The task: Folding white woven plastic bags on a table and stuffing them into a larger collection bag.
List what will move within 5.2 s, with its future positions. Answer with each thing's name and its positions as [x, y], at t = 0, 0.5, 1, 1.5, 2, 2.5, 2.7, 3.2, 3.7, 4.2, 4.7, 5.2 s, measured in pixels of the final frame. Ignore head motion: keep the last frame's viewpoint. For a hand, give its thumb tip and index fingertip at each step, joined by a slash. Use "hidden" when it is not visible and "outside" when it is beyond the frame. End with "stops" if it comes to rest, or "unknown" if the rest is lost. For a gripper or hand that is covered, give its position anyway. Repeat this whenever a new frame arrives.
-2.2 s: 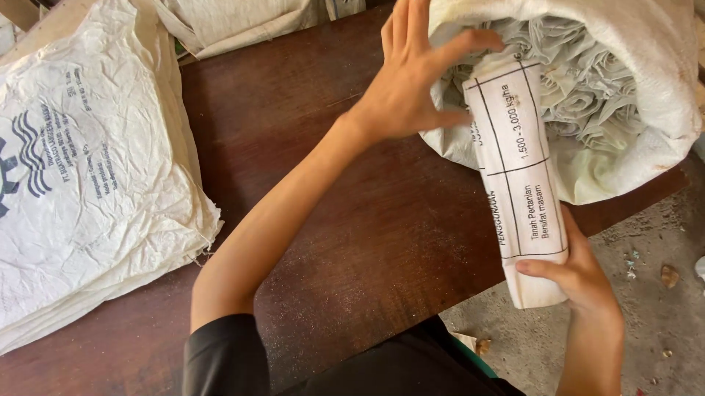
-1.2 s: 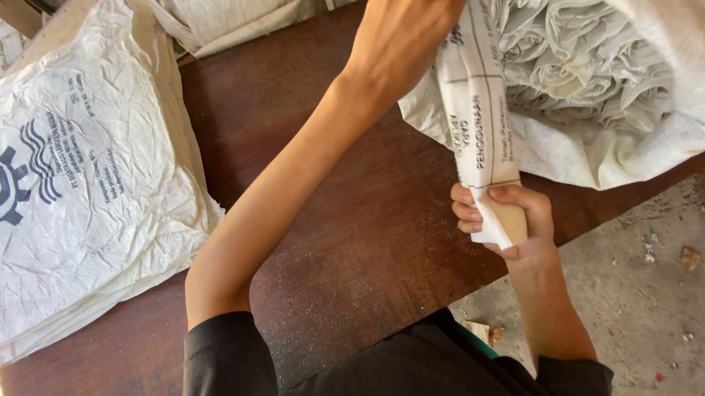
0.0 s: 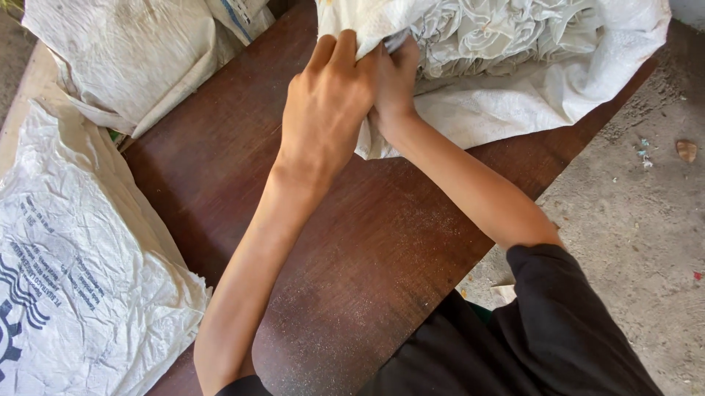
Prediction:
rolled white woven bag with printed table: [397, 41] [376, 60] [356, 80] [336, 98] hidden hidden hidden hidden hidden hidden hidden hidden
white woven bag with blue gear logo: [83, 270] [83, 270] [83, 270] [83, 270] [83, 270] [83, 270] outside [30, 312] [91, 281] [117, 280] [130, 284] [177, 270]
large white collection sack of rolled bags: [507, 55] [497, 52] [485, 33] outside [303, 107] stops
left hand: [342, 73]/[360, 49] [322, 85]/[338, 73] [376, 113]/[386, 76] [331, 117]/[332, 89] [216, 248]/[193, 225] [198, 306]/[151, 283] [155, 325]/[123, 306] outside [31, 381]/outside outside/[5, 375] [53, 373]/[15, 368] [129, 366]/[101, 343]
right hand: [365, 39]/[363, 43] [364, 43]/[358, 35] [371, 66]/[393, 25] [340, 116]/[338, 60] [273, 217]/[266, 201] [171, 265]/[120, 272] [164, 267]/[137, 279] [225, 217]/[225, 226] [193, 205]/[179, 176] [194, 177]/[194, 162] [204, 175]/[174, 132] [300, 179]/[278, 169]

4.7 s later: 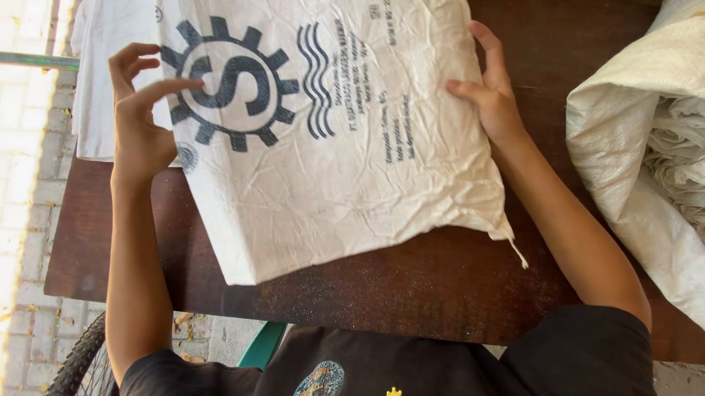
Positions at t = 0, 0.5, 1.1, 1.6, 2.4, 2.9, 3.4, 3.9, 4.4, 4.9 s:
white woven bag with blue gear logo: [331, 116] [389, 146] [383, 149] [397, 166] [393, 104] [415, 92] [401, 93] [390, 106] [416, 174] [469, 144]
left hand: [212, 118]/[202, 89] [270, 172]/[274, 137] [277, 160]/[279, 131] [282, 185]/[295, 149] [273, 130]/[269, 129] [270, 152]/[263, 117] [272, 132]/[249, 110] [264, 106]/[271, 98] [321, 55]/[295, 65] [456, 198]/[457, 139]
right hand: [455, 87]/[467, 26] [510, 167]/[511, 143] [486, 161]/[457, 165] [487, 196]/[476, 177] [496, 147]/[520, 117] [491, 156]/[534, 107] [476, 177]/[484, 131] [463, 216]/[468, 169] [450, 206]/[454, 158] [466, 195]/[493, 161]

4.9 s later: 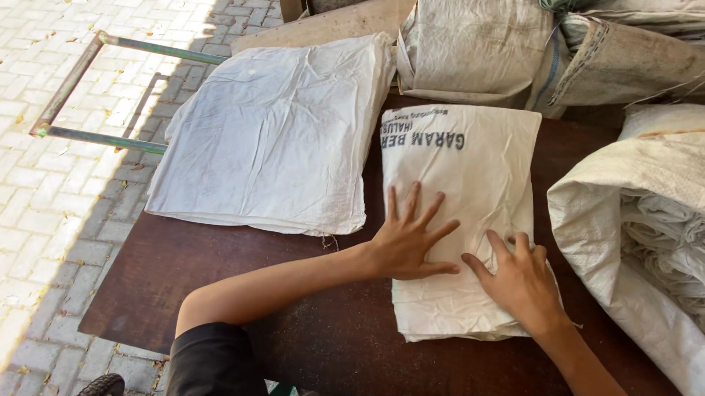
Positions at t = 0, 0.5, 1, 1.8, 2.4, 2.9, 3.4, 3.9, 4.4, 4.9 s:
white woven bag with blue gear logo: [463, 215] [463, 201] [459, 200] [454, 188] [454, 182] [477, 196] [476, 187] [470, 193] [444, 178] [454, 189]
left hand: [455, 262]/[455, 212] [469, 313]/[477, 256] [437, 310]/[452, 266] [403, 269]/[426, 256] [402, 267]/[430, 251] [399, 265]/[440, 250] [392, 250]/[415, 236] [421, 278]/[433, 241] [417, 254]/[412, 245] [416, 254]/[403, 254]
right hand: [465, 261]/[489, 233] [474, 246]/[499, 221] [453, 285]/[456, 258] [444, 301]/[443, 271] [456, 277]/[444, 258] [466, 285]/[452, 252] [468, 278]/[449, 258] [464, 277]/[458, 265] [450, 278]/[445, 258] [437, 275]/[431, 251]

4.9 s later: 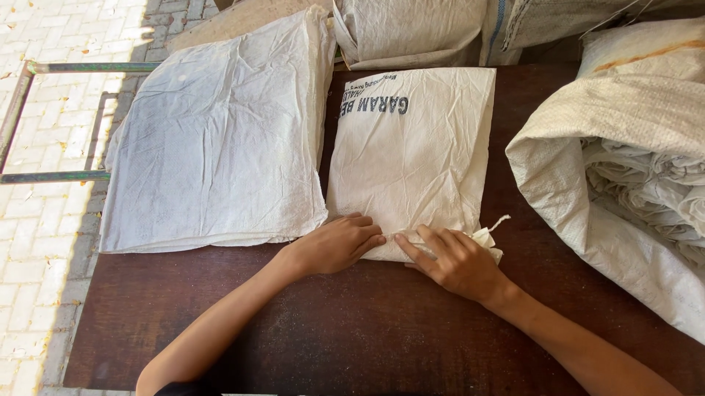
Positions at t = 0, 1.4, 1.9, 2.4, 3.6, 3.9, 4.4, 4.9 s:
white woven bag with blue gear logo: [411, 167] [419, 188] [417, 184] [417, 193] [418, 212] [412, 213] [415, 235] [412, 242]
left hand: [383, 242]/[373, 243] [406, 269]/[395, 226] [397, 254]/[382, 225] [402, 262]/[394, 218] [381, 253]/[410, 227] [390, 255]/[400, 221] [398, 287]/[406, 231] [389, 272]/[397, 227]
right hand: [410, 258]/[398, 235] [416, 245]/[429, 247] [409, 266]/[415, 221] [415, 259]/[420, 224] [422, 269]/[423, 221] [424, 262]/[423, 218] [431, 275]/[429, 237] [418, 288]/[418, 234]

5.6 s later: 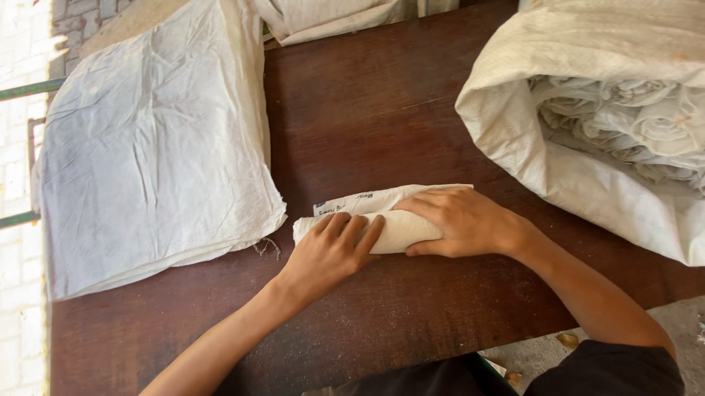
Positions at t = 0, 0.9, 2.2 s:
white woven bag with blue gear logo: [388, 224] [393, 213] [629, 277]
left hand: [373, 254]/[377, 215] [382, 247]/[346, 208] [624, 208]/[639, 169]
right hand: [409, 254]/[399, 203] [415, 238]/[397, 180] [622, 318]/[650, 272]

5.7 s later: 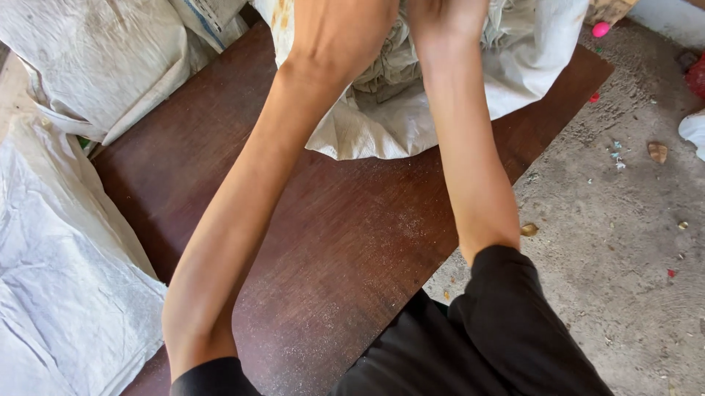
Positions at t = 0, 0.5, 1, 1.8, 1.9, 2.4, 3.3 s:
large white collection sack of rolled bags: hidden [403, 61] [392, 55] [417, 46] [418, 46] [426, 38] [414, 44]

